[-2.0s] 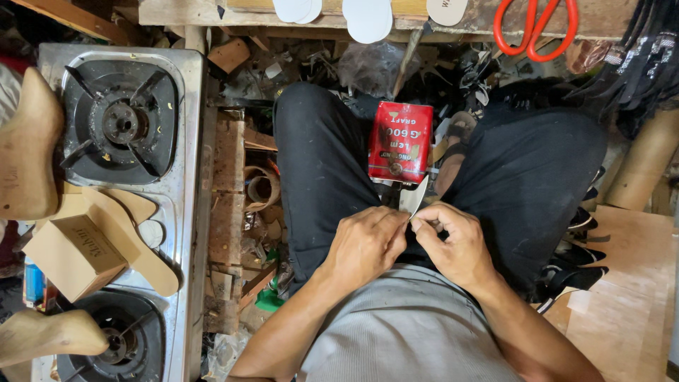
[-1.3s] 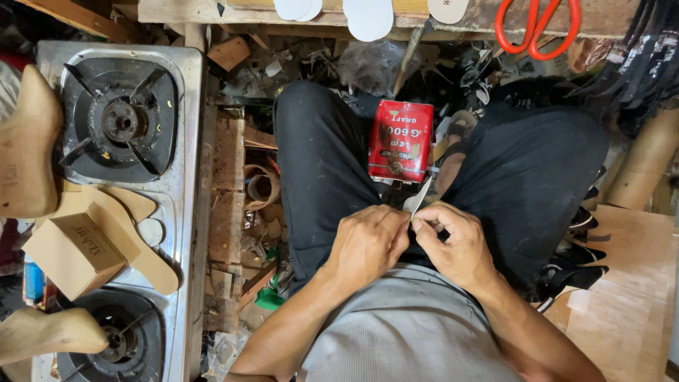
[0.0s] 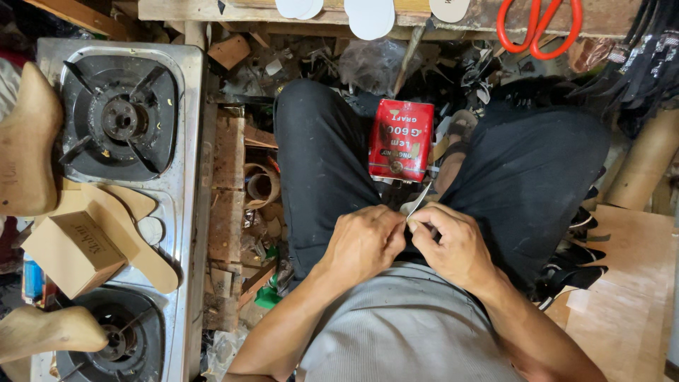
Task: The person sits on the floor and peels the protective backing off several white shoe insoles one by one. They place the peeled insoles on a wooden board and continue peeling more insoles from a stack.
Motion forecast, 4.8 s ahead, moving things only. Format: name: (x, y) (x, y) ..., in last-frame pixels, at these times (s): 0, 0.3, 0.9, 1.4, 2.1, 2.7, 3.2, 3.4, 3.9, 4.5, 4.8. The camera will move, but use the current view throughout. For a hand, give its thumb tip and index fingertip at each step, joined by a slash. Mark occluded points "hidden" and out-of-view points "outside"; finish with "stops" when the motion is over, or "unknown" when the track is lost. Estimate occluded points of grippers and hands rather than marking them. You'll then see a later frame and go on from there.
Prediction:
white shoe insole: (418, 202) (418, 202) (414, 198) (404, 198) (406, 212) (410, 215) (348, 179) (333, 163) (398, 204) (325, 70) outside
white shoe insole: (420, 202) (420, 202) (416, 198) (408, 197) (423, 211) (429, 196) (507, 163) (471, 189) (411, 208) (357, 66) outside
left hand: (399, 231)/(399, 222) (397, 231)/(399, 223) (398, 220)/(402, 215) (403, 228)/(400, 220) (385, 219)/(387, 221) (387, 217)/(394, 208) (315, 177)/(316, 186) (317, 178)/(319, 186) (398, 207)/(405, 191) (330, 57)/(332, 49) outside
right hand: (415, 225)/(415, 221) (415, 225)/(414, 222) (413, 219)/(415, 213) (414, 220)/(418, 218) (440, 221)/(437, 220) (428, 204)/(424, 184) (531, 159)/(525, 150) (478, 198)/(469, 179) (420, 198)/(420, 192) (473, 170)/(479, 163) (466, 167)/(471, 163)

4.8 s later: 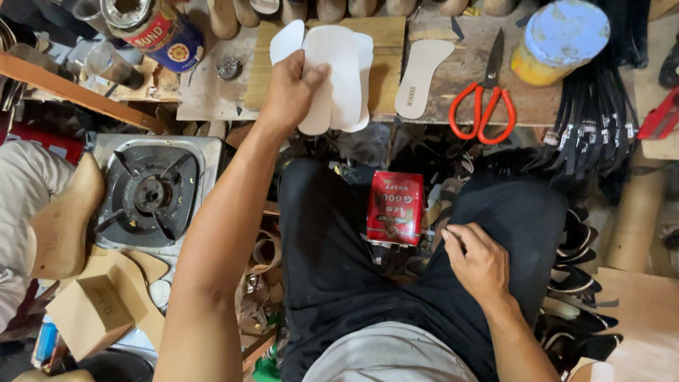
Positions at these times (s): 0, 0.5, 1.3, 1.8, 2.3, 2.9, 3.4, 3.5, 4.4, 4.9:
white shoe insole: (317, 81) (296, 53) (278, 74) stops
beige insole with printed logo: (420, 77) (420, 77) (420, 77) (425, 67) (351, 234) (394, 260) (383, 262) stops
left hand: (331, 59)/(333, 60) (301, 18)/(298, 26) (336, 202)/(333, 192) (334, 201)/(333, 192) (359, 225)/(366, 206) (397, 291)/(389, 231) (388, 272)/(385, 236) (390, 272)/(386, 236) stops
right hand: (446, 231)/(451, 228) (438, 231)/(439, 228) (429, 138)/(433, 129) (435, 91)/(431, 76) (393, 273)/(388, 260) (413, 262)/(415, 257) (410, 278)/(400, 277) stops

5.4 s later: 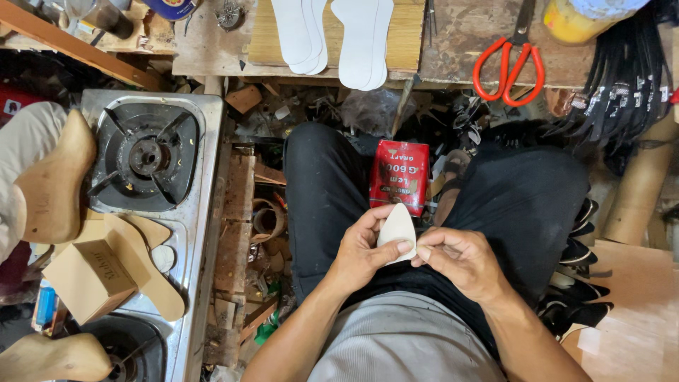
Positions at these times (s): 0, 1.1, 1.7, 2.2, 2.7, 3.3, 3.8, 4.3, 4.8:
beige insole with printed logo: (398, 232) (399, 230) (392, 241) (391, 243) (398, 227) (387, 207) stops
left hand: (406, 245)/(401, 210) (398, 230)/(412, 232) unknown
right hand: (423, 252)/(417, 250) (422, 240)/(420, 230) (421, 241)/(420, 237) (417, 243)/(417, 240) (423, 234)/(421, 232) (423, 214)/(415, 211) (424, 218)/(412, 214) stops

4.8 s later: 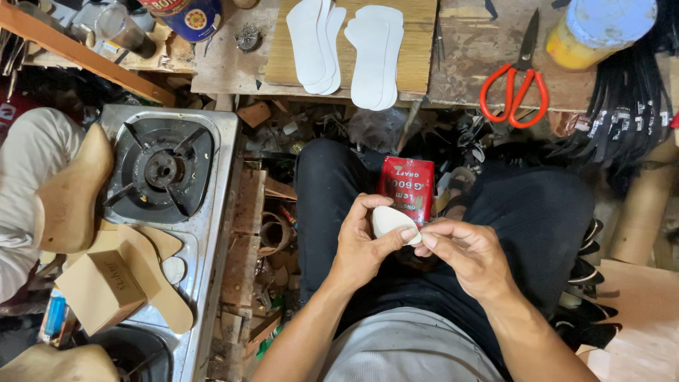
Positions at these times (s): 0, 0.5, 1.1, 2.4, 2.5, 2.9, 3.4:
beige insole with printed logo: (394, 226) (394, 226) (408, 215) (401, 195) (395, 190) (390, 179) (384, 138)
left hand: (409, 232)/(391, 204) (411, 232)/(390, 207) (410, 239)/(404, 221) (390, 201)/(387, 196) (370, 193)/(372, 190) (360, 188)/(368, 182) (288, 183)/(302, 171)
right hand: (430, 239)/(421, 235) (428, 240)/(422, 235) (424, 233)/(417, 230) (410, 203)/(412, 200) (419, 198)/(420, 197) (401, 182)/(396, 176) (394, 140)/(386, 130)

